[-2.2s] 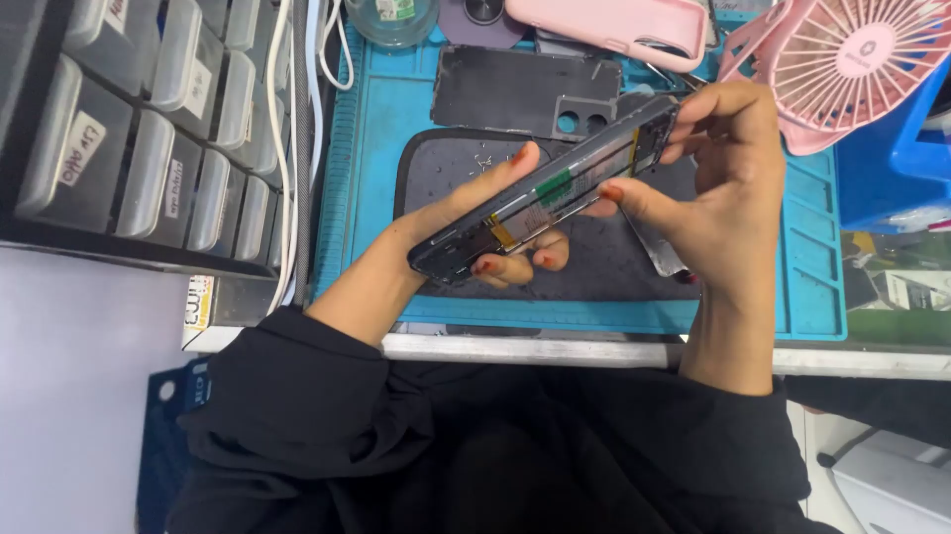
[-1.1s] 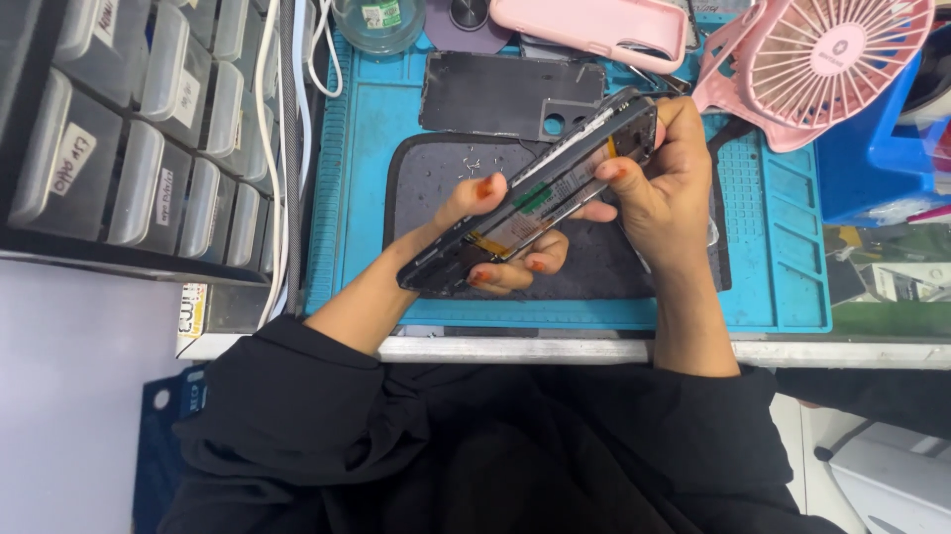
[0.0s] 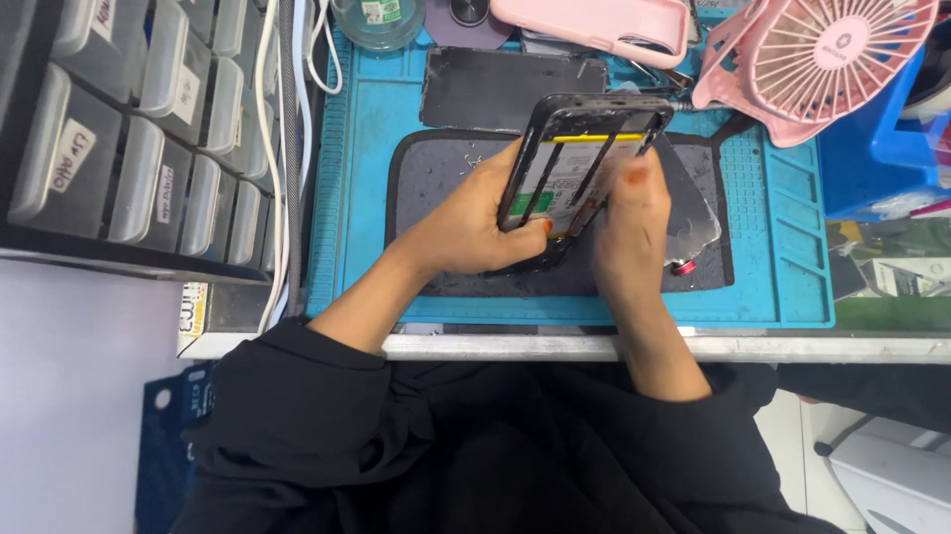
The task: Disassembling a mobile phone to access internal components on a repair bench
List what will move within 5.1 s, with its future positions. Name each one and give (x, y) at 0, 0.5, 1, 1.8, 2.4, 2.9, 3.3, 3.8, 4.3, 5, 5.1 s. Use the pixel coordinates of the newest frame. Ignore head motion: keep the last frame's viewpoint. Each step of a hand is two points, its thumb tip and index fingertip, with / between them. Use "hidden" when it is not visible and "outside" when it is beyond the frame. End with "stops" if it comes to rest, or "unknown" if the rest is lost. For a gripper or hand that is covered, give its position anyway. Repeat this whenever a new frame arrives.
opened smartphone with exposed battery: (572, 178) (566, 170) (566, 173) (569, 166) (569, 166) (570, 161) (567, 160) (538, 144) (505, 135) (497, 141) (496, 139)
black plastic phone midframe: (575, 181) (569, 173) (569, 176) (572, 169) (572, 169) (576, 165) (583, 167) (541, 147) (507, 137) (498, 143) (497, 140)
left hand: (537, 225)/(579, 185) (538, 222)/(562, 210) (537, 221)/(557, 210) (545, 215)/(554, 210) (546, 209)/(562, 198) (550, 199)/(568, 184) (545, 199)/(573, 176) (470, 97)/(568, 121) (439, 85)/(552, 98) (426, 105)/(540, 82) (423, 104)/(541, 84)
right hand: (646, 173)/(598, 140) (573, 187)/(604, 181) (614, 159)/(596, 153) (594, 151)/(626, 147) (601, 133)/(597, 122) (596, 127)/(624, 150) (602, 133)/(632, 160) (587, 178)/(602, 156) (551, 201)/(572, 182) (526, 212)/(565, 201) (529, 209)/(565, 204)

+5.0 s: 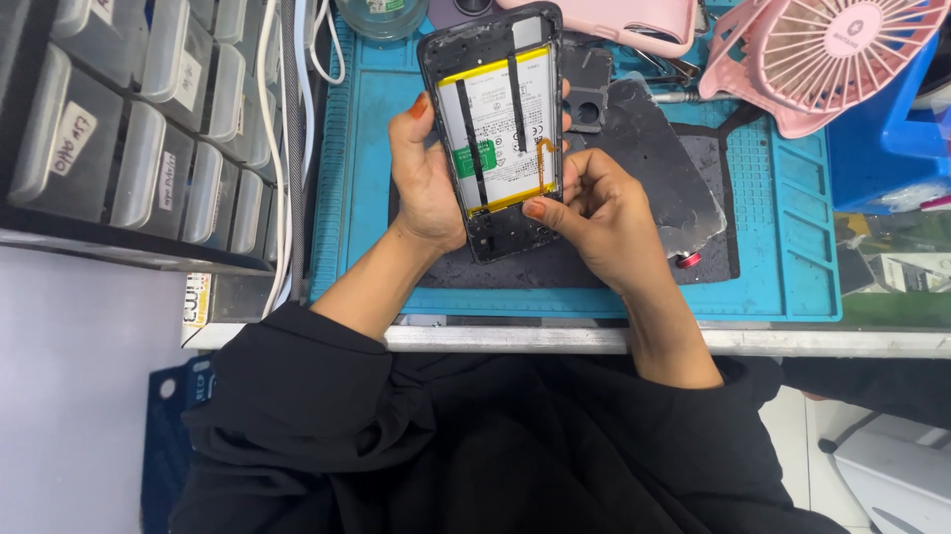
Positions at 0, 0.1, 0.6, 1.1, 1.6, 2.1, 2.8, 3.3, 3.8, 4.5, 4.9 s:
opened smartphone with exposed battery: (499, 133) (498, 131) (477, 116) (469, 111) (462, 108) (491, 120) (474, 117) (482, 118) (488, 119) (472, 127) (462, 125)
black plastic phone midframe: (501, 135) (500, 133) (478, 120) (475, 115) (471, 111) (506, 123) (491, 118) (497, 121) (501, 120) (538, 134) (534, 130)
left hand: (428, 97)/(543, 73) (425, 95)/(544, 75) (402, 73)/(510, 40) (412, 80)/(499, 53) (417, 70)/(475, 63) (489, 94)/(496, 56) (474, 83)/(467, 51) (485, 83)/(468, 59) (491, 83)/(471, 55) (458, 78)/(489, 54) (458, 89)/(490, 41)
right hand: (529, 205)/(568, 194) (532, 202)/(568, 197) (528, 212)/(561, 169) (471, 244)/(538, 129) (480, 233)/(509, 176) (504, 212)/(518, 211) (523, 230)/(513, 172) (543, 233)/(530, 168) (538, 238)/(530, 168) (543, 226)/(550, 161) (536, 216)/(561, 172)

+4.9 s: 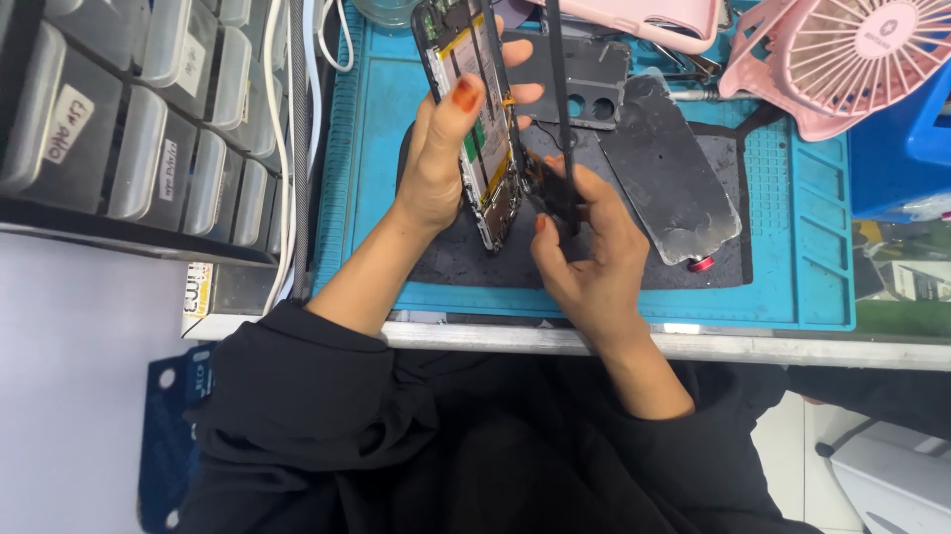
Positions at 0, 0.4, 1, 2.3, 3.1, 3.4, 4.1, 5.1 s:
opened smartphone with exposed battery: (473, 119) (478, 127) (462, 113) (468, 113) (437, 110) (508, 78) (608, 75) (582, 100)
black plastic phone midframe: (547, 126) (516, 134) (482, 132) (506, 131) (636, 193) stops
left hand: (471, 82)/(504, 31) (463, 151)/(534, 35) (421, 149)/(510, 10) (402, 135)/(512, 8) (302, 67)/outside (292, 84)/outside (556, 152)/(577, 111) (545, 173)/(563, 107)
right hand: (546, 215)/(574, 171) (491, 273)/(519, 181) (486, 248)/(528, 166) (508, 236)/(595, 112) (537, 223)/(551, 209) (623, 134)/(621, 99) (672, 54)/(689, 53) (631, 82)/(642, 84)

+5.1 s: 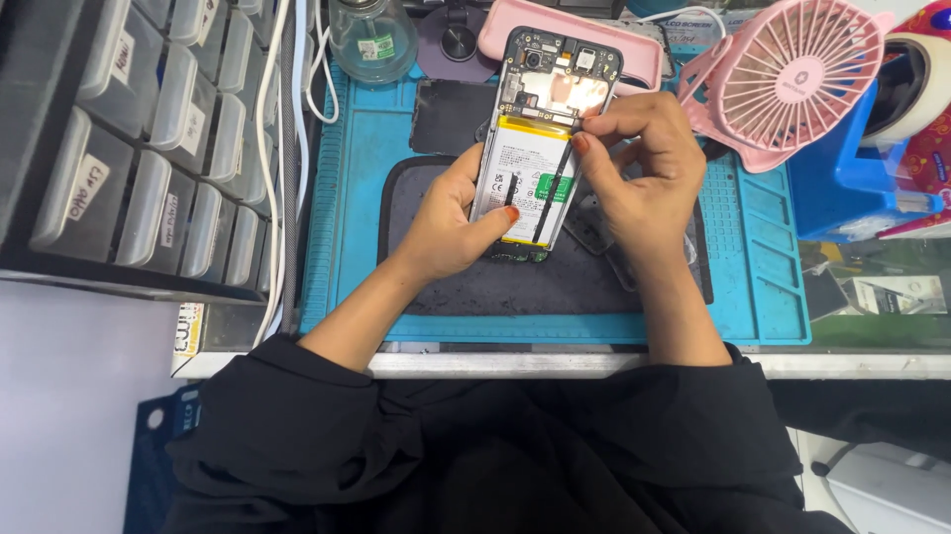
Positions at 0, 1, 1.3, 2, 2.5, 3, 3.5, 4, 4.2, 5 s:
opened smartphone with exposed battery: (541, 145) (546, 154) (535, 161) (535, 161) (536, 163) (538, 166) (545, 165) (546, 169) (554, 172) (553, 172)
left hand: (514, 209)/(527, 151) (517, 215)/(534, 153) (517, 209)/(529, 151) (515, 203)/(529, 161) (515, 205)/(529, 157) (520, 198)/(534, 155) (525, 200)/(542, 161) (523, 206)/(542, 167) stops
right hand: (580, 131)/(590, 132) (584, 139)/(600, 149) (577, 145)/(594, 123) (583, 138)/(583, 134) (594, 146)/(588, 144) (576, 146)/(578, 135) (585, 141)/(582, 137) (581, 141)/(585, 145) (577, 145)/(596, 146) (563, 136)/(578, 159)

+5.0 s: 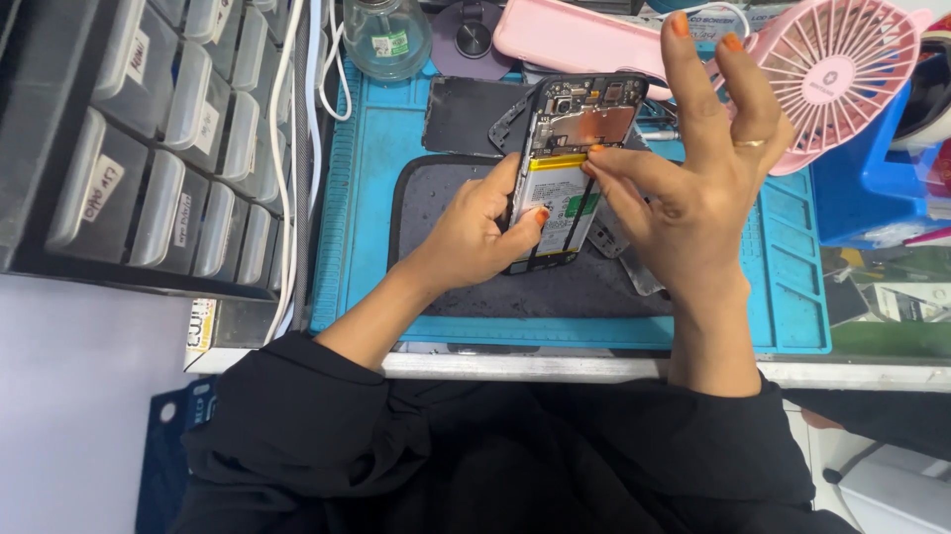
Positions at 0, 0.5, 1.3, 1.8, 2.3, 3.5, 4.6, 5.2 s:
opened smartphone with exposed battery: (569, 174) (573, 173) (573, 173) (573, 173) (573, 175) (554, 178) (454, 146) (459, 152)
black plastic phone midframe: (603, 220) (603, 220) (603, 220) (603, 220) (603, 220) (603, 220) (595, 189) (604, 190)
left hand: (543, 210)/(561, 171) (544, 210)/(560, 173) (545, 213)/(548, 201) (543, 213)/(558, 186) (545, 216)/(564, 177) (537, 174)/(553, 150) (440, 98)/(454, 101) (461, 111)/(473, 100)
right hand: (580, 137)/(595, 161) (584, 143)/(604, 149) (588, 110)/(609, 141) (598, 145)/(611, 158) (578, 151)/(583, 160) (583, 182)/(589, 172) (605, 266)/(677, 167) (619, 267)/(679, 187)

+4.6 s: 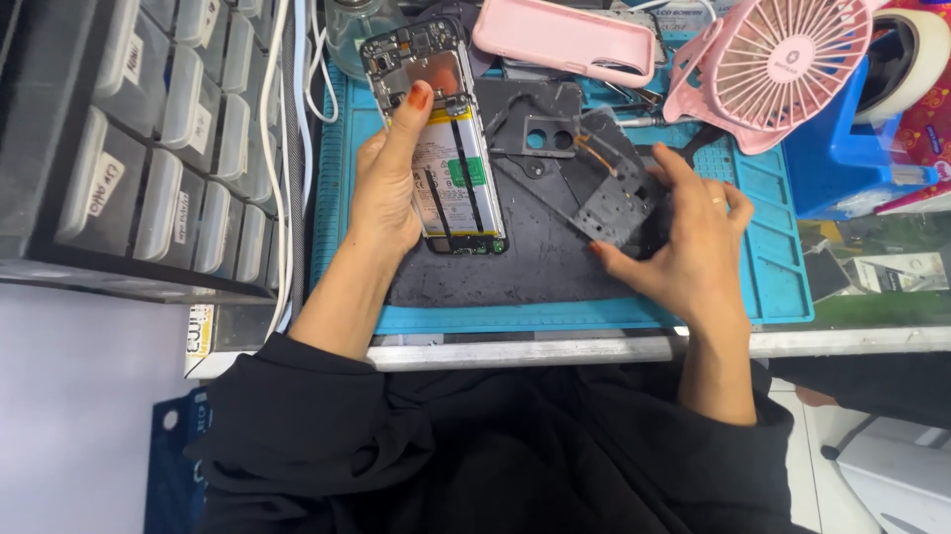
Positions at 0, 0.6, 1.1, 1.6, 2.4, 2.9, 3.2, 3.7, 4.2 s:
opened smartphone with exposed battery: (441, 141) (447, 147) (465, 160) (486, 170) (493, 176) (494, 178) (495, 179) (497, 180) (492, 205)
black plastic phone midframe: (580, 171) (587, 170) (551, 176) stops
silver precision screwdriver with red cap: hidden hidden (664, 266) (729, 223) (692, 140) (628, 124) (627, 129) (624, 131) (624, 122)
left hand: (426, 95)/(439, 99) (447, 106)/(458, 97) (475, 127)/(481, 121) (494, 133)/(483, 161) (496, 146)/(495, 152) (498, 150)/(500, 152) (498, 149)/(497, 158) (501, 153)/(501, 160) (505, 169)/(488, 195)
right hand: (595, 251)/(656, 151) (608, 252)/(660, 171) (660, 264)/(686, 251) (795, 217)/(779, 200) (759, 132)/(788, 132) (688, 118)/(711, 120) (690, 123)/(703, 130) (687, 122)/(700, 141) (669, 131)/(697, 58)

